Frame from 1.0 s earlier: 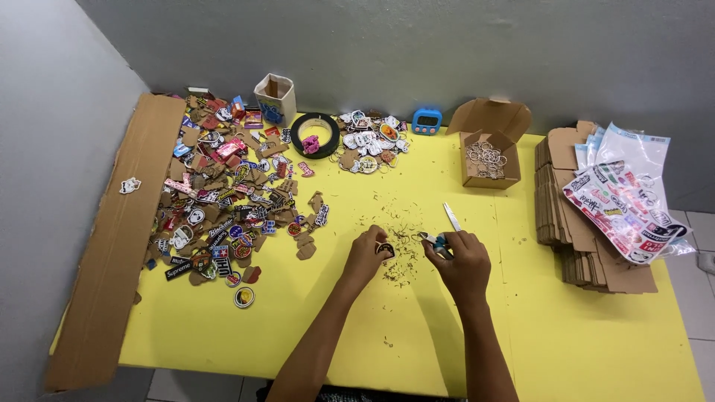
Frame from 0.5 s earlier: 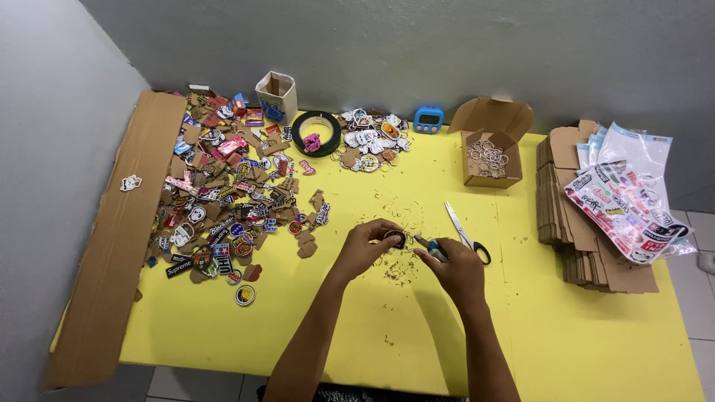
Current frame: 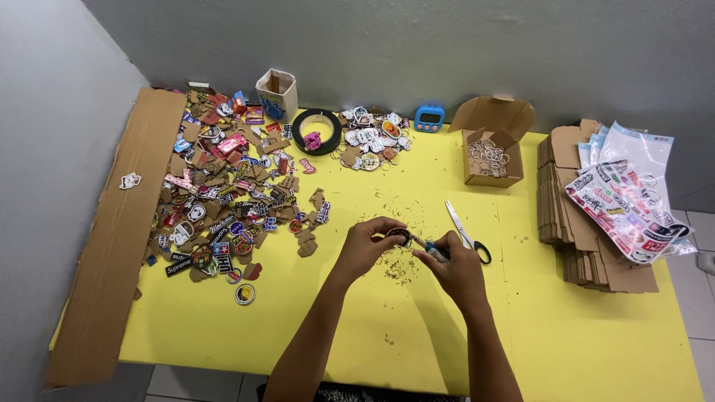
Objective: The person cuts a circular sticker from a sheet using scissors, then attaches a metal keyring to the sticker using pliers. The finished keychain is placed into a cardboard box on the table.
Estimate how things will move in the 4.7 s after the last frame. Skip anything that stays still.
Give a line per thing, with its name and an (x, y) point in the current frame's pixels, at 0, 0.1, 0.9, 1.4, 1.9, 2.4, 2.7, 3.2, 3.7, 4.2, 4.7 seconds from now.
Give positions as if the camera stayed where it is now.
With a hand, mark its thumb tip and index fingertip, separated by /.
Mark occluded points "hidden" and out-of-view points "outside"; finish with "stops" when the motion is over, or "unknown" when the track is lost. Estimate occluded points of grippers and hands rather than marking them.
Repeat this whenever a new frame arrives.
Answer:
right hand: (414, 255)/(437, 249) (415, 256)/(437, 249) (423, 255)/(435, 258) (426, 248)/(433, 258) (427, 240)/(428, 256) (414, 245)/(438, 250) (414, 246)/(439, 248) (419, 245)/(431, 251) (410, 246)/(435, 248) stops

